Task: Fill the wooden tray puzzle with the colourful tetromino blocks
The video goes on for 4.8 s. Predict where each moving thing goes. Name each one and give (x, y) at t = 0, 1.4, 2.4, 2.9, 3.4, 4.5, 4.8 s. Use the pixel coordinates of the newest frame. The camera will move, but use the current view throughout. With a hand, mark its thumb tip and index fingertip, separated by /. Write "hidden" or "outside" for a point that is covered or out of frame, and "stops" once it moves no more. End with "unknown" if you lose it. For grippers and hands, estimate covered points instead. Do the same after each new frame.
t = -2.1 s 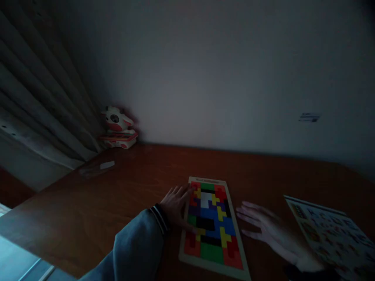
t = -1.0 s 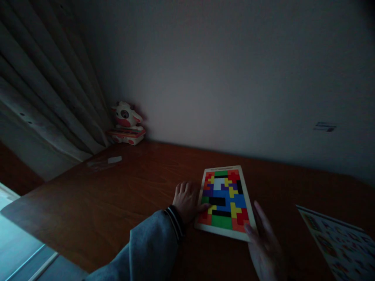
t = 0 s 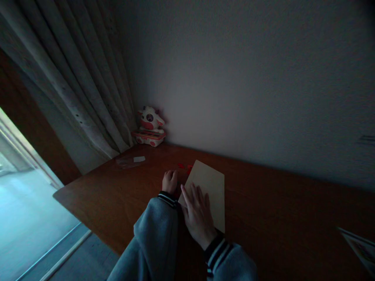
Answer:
wooden puzzle tray: (205, 195) (263, 225) (254, 226) stops
right hand: (188, 204)/(183, 186) (285, 259)/(285, 236) (255, 225)/(251, 208) (264, 219)/(258, 209) (266, 217)/(260, 208) (264, 218)/(261, 207) (265, 220)/(262, 208)

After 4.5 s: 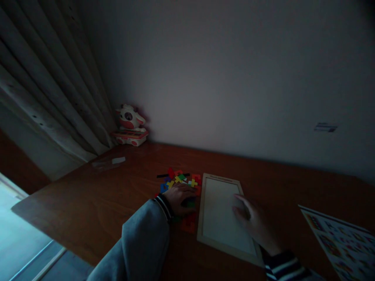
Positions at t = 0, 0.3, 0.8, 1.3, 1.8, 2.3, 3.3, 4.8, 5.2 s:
orange U-shaped block: (189, 226) (189, 226) (186, 227) (188, 225) (205, 208) (217, 217) (210, 234) stops
orange U-shaped block: hidden (198, 190) (198, 190) (198, 190) (198, 190) (198, 190) (199, 190) (198, 198) (196, 198)
left hand: (195, 212)/(198, 198) (194, 216)/(196, 201) (187, 236)/(191, 208) (191, 229)/(191, 223) (204, 209)/(205, 206) (216, 222)/(219, 213) (199, 204)/(202, 195) (196, 201)/(198, 194) (195, 198)/(199, 194)
right hand: (235, 206)/(234, 196) (237, 208)/(236, 197) (237, 208)/(238, 197) (239, 207)/(239, 197) (232, 207)/(228, 204) (221, 213)/(216, 211) (212, 230)/(210, 229) (220, 216)/(216, 220) (220, 216)/(217, 217)

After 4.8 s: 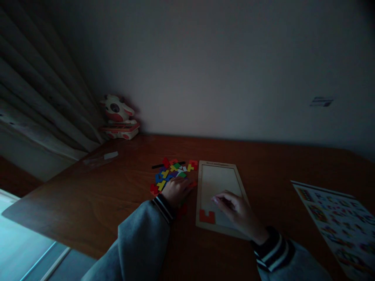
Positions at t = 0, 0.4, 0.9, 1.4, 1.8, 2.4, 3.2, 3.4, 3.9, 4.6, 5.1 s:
orange U-shaped block: (193, 184) (191, 185) (212, 198) (224, 206) (223, 212) (222, 219) stops
orange U-shaped block: (193, 164) (193, 164) (193, 164) (193, 164) (193, 164) (193, 164) (193, 164) (193, 164) (193, 164) (193, 164) (193, 176)
left hand: (192, 187)/(193, 181) (190, 185)/(194, 181) (207, 205)/(213, 200) (209, 218)/(210, 211) (209, 219)/(209, 212) (206, 220)/(212, 220) (207, 216)/(216, 216) (209, 221)/(216, 218) (199, 182)/(201, 175) (193, 175)/(195, 166) (190, 184)/(194, 181)
right hand: (214, 200)/(212, 203) (215, 199)/(212, 201) (215, 199)/(211, 196) (222, 206)/(220, 205) (220, 216)/(221, 212) (217, 220)/(217, 216) (218, 219)/(221, 211) (217, 219)/(221, 211) (217, 210)/(221, 212) (219, 208)/(221, 214) (220, 207)/(222, 214)

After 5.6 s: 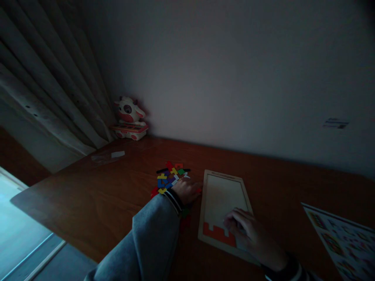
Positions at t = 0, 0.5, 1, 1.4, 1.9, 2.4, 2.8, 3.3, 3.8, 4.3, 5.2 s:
orange U-shaped block: (198, 190) (208, 191) (240, 220) (246, 239) (246, 245) stops
red block: (185, 222) (185, 222) (185, 222) (185, 222) (185, 222) (185, 222) (185, 222) (185, 222) (185, 232) (220, 226) (246, 213)
red block: (157, 193) (157, 193) (157, 193) (157, 193) (157, 193) (157, 193) (157, 193) (157, 193) (155, 195) (209, 192) (219, 214)
left hand: (199, 192)/(201, 185) (207, 194)/(210, 196) (223, 217)/(230, 213) (221, 221)/(225, 218) (221, 221)/(224, 219) (219, 215)/(225, 211) (183, 192)/(188, 188) (154, 198)/(158, 189) (156, 194)/(161, 190) (208, 193)/(211, 192) (218, 221)/(220, 211)
right hand: (225, 221)/(226, 228) (230, 212)/(226, 209) (238, 217)/(236, 218) (238, 231)/(244, 232) (237, 233)/(241, 240) (237, 214)/(239, 220) (239, 213)/(237, 215) (211, 229)/(206, 224) (185, 241)/(183, 236) (216, 229)/(213, 224) (247, 214)/(240, 210)

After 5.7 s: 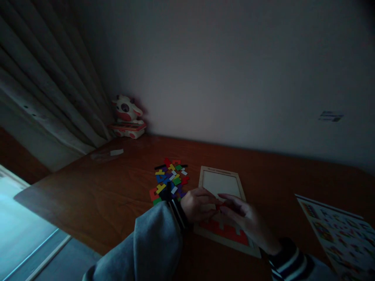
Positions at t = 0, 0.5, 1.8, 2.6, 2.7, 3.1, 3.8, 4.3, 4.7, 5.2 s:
red block: (223, 206) (229, 201) (229, 192) (228, 194) (227, 194) (225, 197) (223, 199) (228, 204) (240, 223) (236, 225)
red block: (216, 207) hidden (194, 187) stops
left hand: (218, 213)/(222, 204) (197, 182)/(199, 173) (176, 200)/(176, 188) (167, 199)/(173, 191) (168, 198)/(174, 190) (198, 209)/(201, 204) (216, 243)/(220, 235) (219, 252)/(221, 243) (217, 249)/(222, 244) (215, 244)/(219, 244)
right hand: (224, 207)/(218, 199) (229, 204)/(229, 204) (231, 194)/(231, 194) (230, 197)/(229, 196) (229, 197)/(228, 196) (227, 199)/(226, 197) (225, 201)/(223, 199) (230, 203)/(229, 204) (240, 223)/(239, 225) (236, 224)/(236, 226)

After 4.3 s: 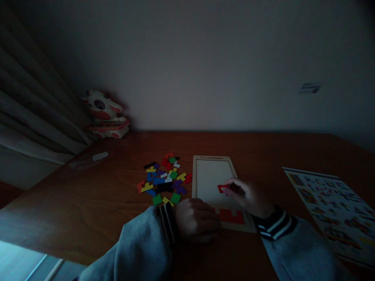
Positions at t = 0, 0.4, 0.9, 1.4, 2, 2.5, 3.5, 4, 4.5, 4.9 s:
red block: (223, 189) (235, 206) (232, 208) (230, 202) (225, 186) (220, 188) (226, 178) stops
left hand: (218, 238)/(220, 228) (216, 235)/(220, 229) (214, 230)/(218, 229) (215, 230)/(218, 228) (212, 206)/(215, 195) (210, 199)/(210, 185) (155, 175)/(153, 173) (155, 187)/(163, 179) (158, 182)/(168, 179) (165, 182)/(173, 179)
right hand: (224, 188)/(224, 189) (235, 206)/(235, 207) (232, 208)/(232, 209) (229, 203)/(229, 203) (227, 187)/(223, 185) (221, 192)/(219, 189) (228, 182)/(227, 180) stops

